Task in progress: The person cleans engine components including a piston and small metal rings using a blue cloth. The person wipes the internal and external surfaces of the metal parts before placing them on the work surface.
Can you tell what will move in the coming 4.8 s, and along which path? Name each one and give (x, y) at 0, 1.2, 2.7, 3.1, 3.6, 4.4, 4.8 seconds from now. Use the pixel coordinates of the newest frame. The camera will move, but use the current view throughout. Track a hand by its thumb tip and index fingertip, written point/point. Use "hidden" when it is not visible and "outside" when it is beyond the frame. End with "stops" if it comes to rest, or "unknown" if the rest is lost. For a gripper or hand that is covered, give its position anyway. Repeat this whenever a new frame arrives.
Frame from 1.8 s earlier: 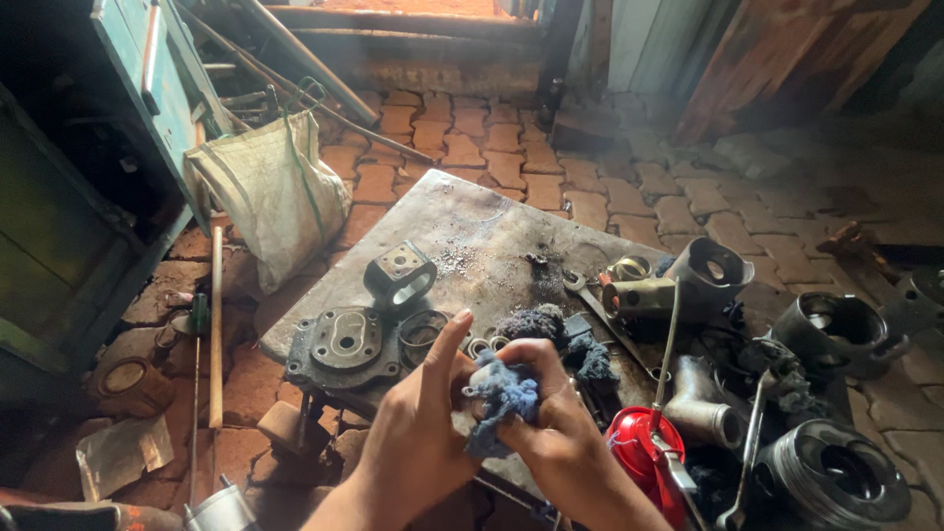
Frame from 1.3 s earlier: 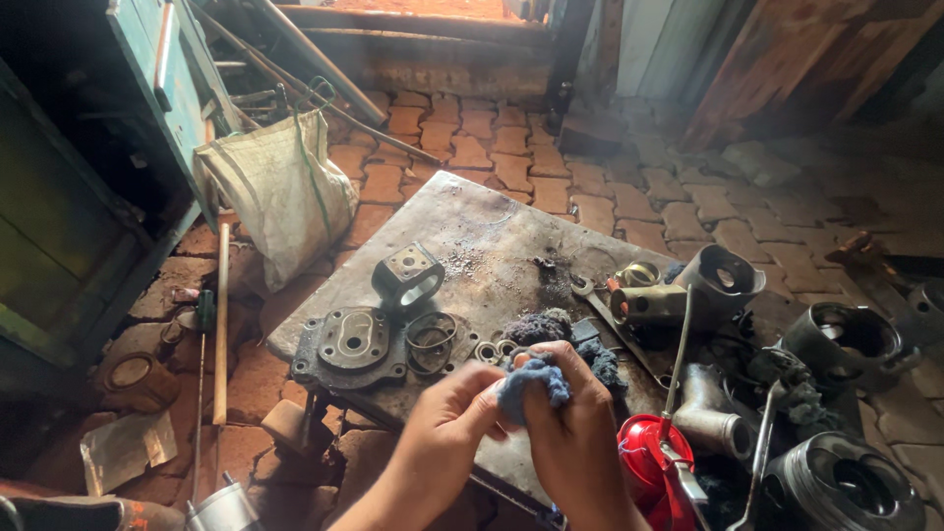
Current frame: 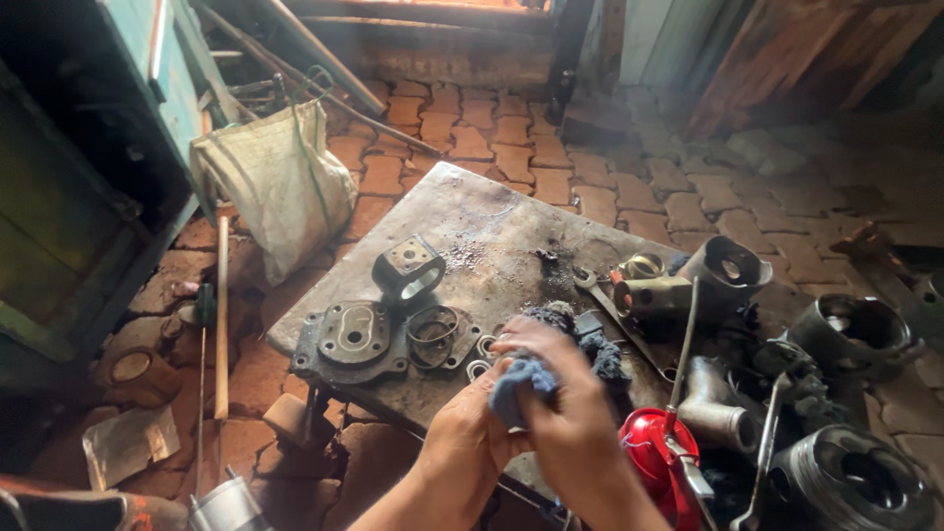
blue cloth: (521, 388) (513, 378) (523, 367) (639, 329) (675, 320) (714, 364) (723, 363)
small metal bushing ring: (499, 401) (501, 416) (491, 403) (529, 386) (480, 373) (485, 345) (490, 370)
left hand: (493, 369)/(529, 370) (522, 415)/(502, 342) (528, 405)/(500, 350) (540, 408)/(501, 366) (486, 400)/(465, 364) (500, 343)/(490, 333) (510, 367)/(488, 329)
right hand: (533, 373)/(516, 330) (516, 381)/(501, 356) (529, 366)/(521, 334) (634, 318)/(621, 297) (666, 323)/(667, 295) (699, 357)/(696, 328) (712, 361)/(711, 328)

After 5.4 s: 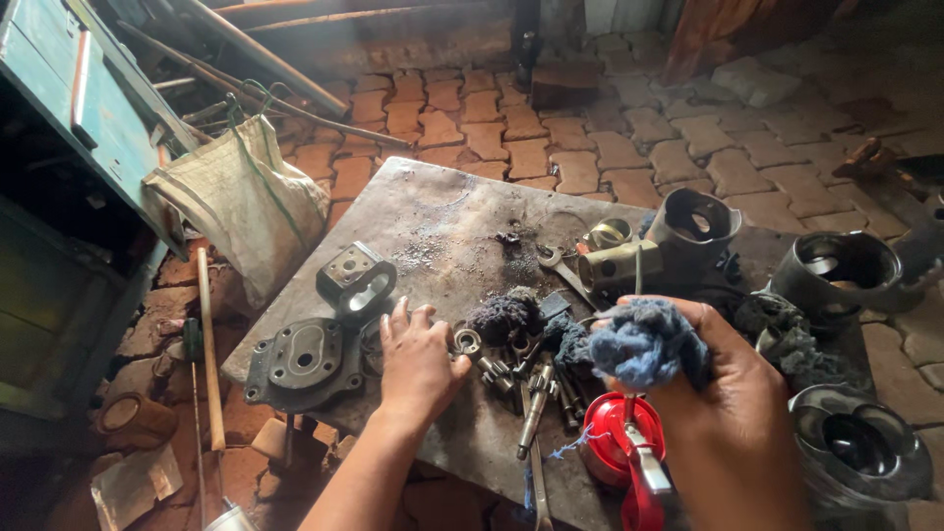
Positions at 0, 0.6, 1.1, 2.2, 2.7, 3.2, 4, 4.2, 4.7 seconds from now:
blue cloth: (646, 344) (606, 374) (579, 390) (579, 390) (571, 386) (553, 388) (576, 398) (595, 389) (585, 388)
small metal bushing ring: (468, 342) (520, 363) (528, 373) (538, 371) (534, 365) (526, 371) (551, 381) (569, 373) (551, 373)
small metal bushing ring: (463, 366) (487, 387) (474, 396) (459, 396) (458, 396) (446, 383) (439, 350) (432, 343) (440, 346)
left hand: (466, 360)/(448, 336) (508, 400)/(488, 358) (505, 418)/(477, 368) (490, 425)/(474, 366) (485, 422)/(469, 364) (470, 400)/(465, 373) (466, 347)/(458, 336) (454, 354)/(443, 326) (452, 345)/(462, 322)
right hand: (630, 337)/(624, 313) (592, 370)/(589, 333) (556, 402)/(548, 358) (565, 397)/(557, 346) (547, 401)/(551, 348) (524, 401)/(531, 359) (564, 417)/(567, 366) (574, 410)/(583, 367) (551, 396)/(558, 366)

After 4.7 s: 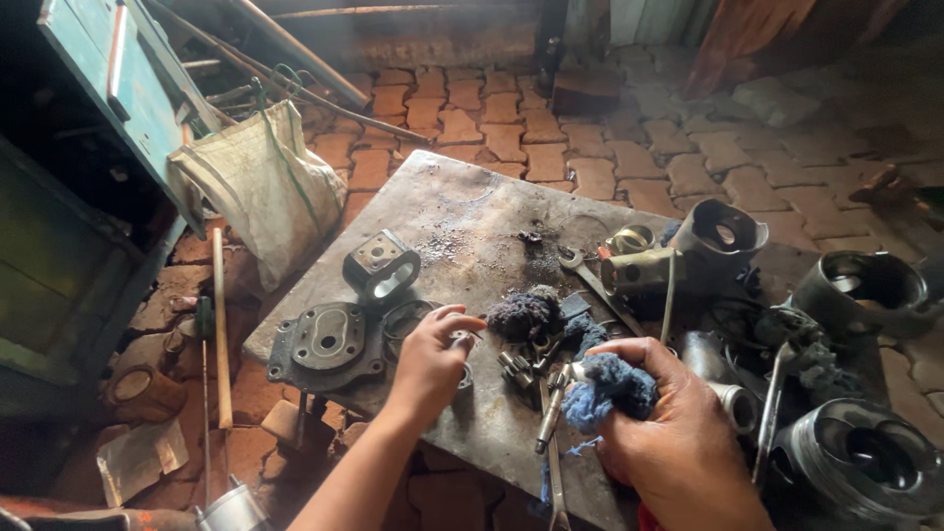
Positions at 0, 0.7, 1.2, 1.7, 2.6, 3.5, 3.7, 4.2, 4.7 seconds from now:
blue cloth: (609, 389) (617, 377) (585, 395) (582, 389) (578, 380) (539, 392) (594, 377) (612, 378) (553, 392)
small metal bushing ring: (574, 373) (568, 357) (545, 374) (527, 386) (507, 437) (494, 426) (492, 430) (509, 432) (494, 427)
small metal bushing ring: (459, 341) (479, 339) (488, 415) hidden hidden hidden hidden hidden hidden
left hand: (469, 340)/(481, 319) (499, 355)/(474, 304) (499, 438)/(496, 365) (539, 476)/(516, 367) (520, 481)/(514, 400) (509, 471)/(522, 410) (499, 479)/(526, 413) (521, 481)/(529, 405) (513, 462)/(507, 386)
right hand: (575, 395)/(583, 367) (587, 372)/(591, 347) (552, 394)/(561, 364) (573, 392)/(561, 368) (565, 363)/(557, 322) (532, 380)/(518, 346) (599, 363)/(568, 348) (603, 364)/(609, 328) (547, 384)/(536, 351)

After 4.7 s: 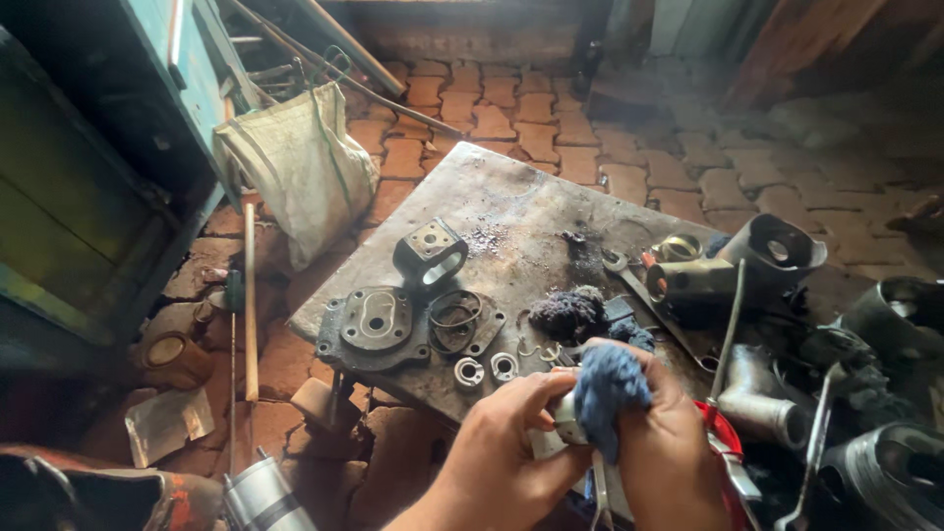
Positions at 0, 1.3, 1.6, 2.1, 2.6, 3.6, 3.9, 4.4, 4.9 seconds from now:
blue cloth: (609, 391) (581, 386) (611, 364) (593, 372) (586, 379) (616, 375) (588, 382) (614, 360) (606, 365)
small metal bushing ring: (569, 417) hidden (577, 402) (560, 415) (563, 408) (568, 395) (549, 409) (548, 410) (558, 425)
left hand: (588, 453)/(584, 379) (557, 421)/(552, 362) (572, 428)/(566, 378) (571, 425)/(569, 383) (582, 448)/(574, 410) (579, 426)/(581, 371) (587, 442)/(564, 389) (579, 440)/(554, 400) (585, 457)/(562, 409)
right hand: (604, 382)/(593, 349) (576, 386)/(562, 372) (616, 360)/(590, 356) (590, 386)/(572, 363) (587, 390)/(575, 377) (632, 361)/(610, 358) (588, 392)/(597, 351) (612, 382)/(605, 348) (605, 383)/(599, 360)

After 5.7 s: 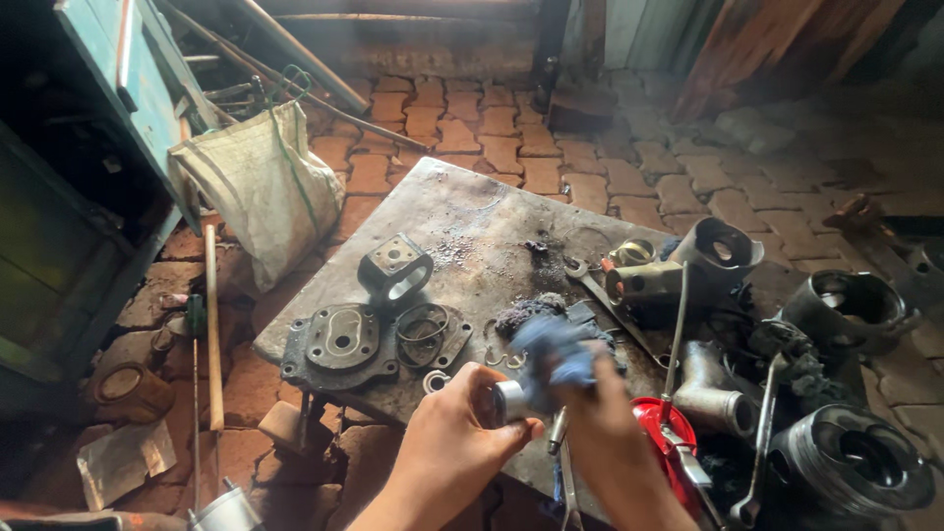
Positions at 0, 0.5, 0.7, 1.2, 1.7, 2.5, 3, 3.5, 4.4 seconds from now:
blue cloth: (556, 354) (516, 368) (515, 377) (516, 366) (538, 376) (569, 356) (697, 343) (761, 346) (514, 410)
small metal bushing ring: (509, 401) (520, 411) (503, 414) (503, 401) (503, 397) (468, 408) (481, 395) stops
left hand: (535, 426)/(506, 390) (543, 432)/(506, 390) (532, 421)/(493, 389) (534, 416)/(497, 368) (527, 417)/(509, 356) (490, 415)/(471, 387) (494, 423)/(503, 386) (503, 377)/(488, 335) (470, 387)/(444, 337)
right hand: (551, 375)/(542, 348) (526, 371)/(512, 373) (508, 388)/(500, 387) (520, 378)/(502, 371) (516, 373)/(508, 383) (554, 356)/(556, 354) (707, 341)/(687, 337) (786, 341)/(773, 333) (513, 424)/(511, 389)

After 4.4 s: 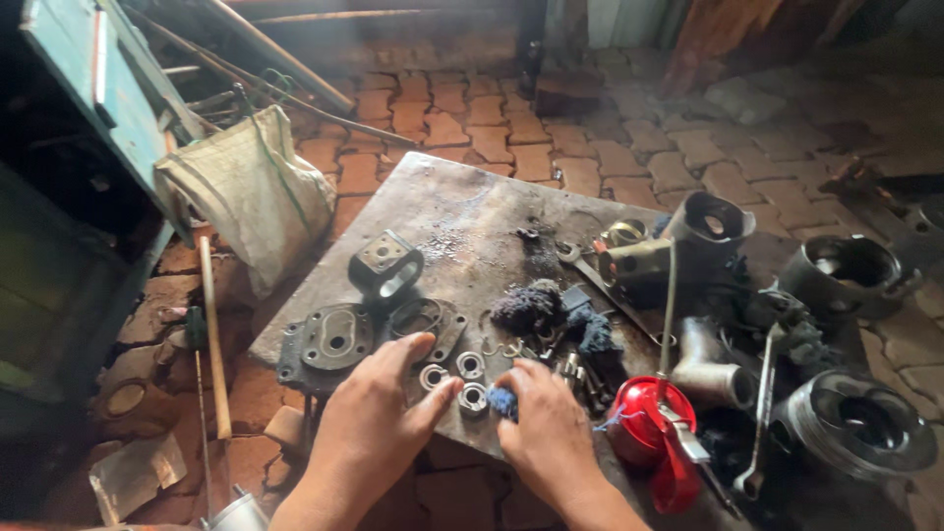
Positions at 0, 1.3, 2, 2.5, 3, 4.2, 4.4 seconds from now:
blue cloth: (503, 401) (492, 383) (498, 377) (494, 363) (497, 345) (506, 338) (513, 349)
small metal bushing ring: hidden (473, 405) hidden hidden (489, 365) (504, 375) (503, 374)
left hand: (453, 381)/(426, 334) (494, 424)/(465, 348) (491, 413)/(465, 321) (483, 400)/(453, 321) (487, 393)/(472, 360) (496, 423)/(507, 392) (503, 439)/(517, 402)
right hand: (503, 416)/(500, 381) (475, 403)/(474, 379) (483, 396)/(484, 381) (487, 383)/(480, 352) (531, 351)/(485, 342) (536, 359)/(508, 353) (519, 353)/(505, 356)

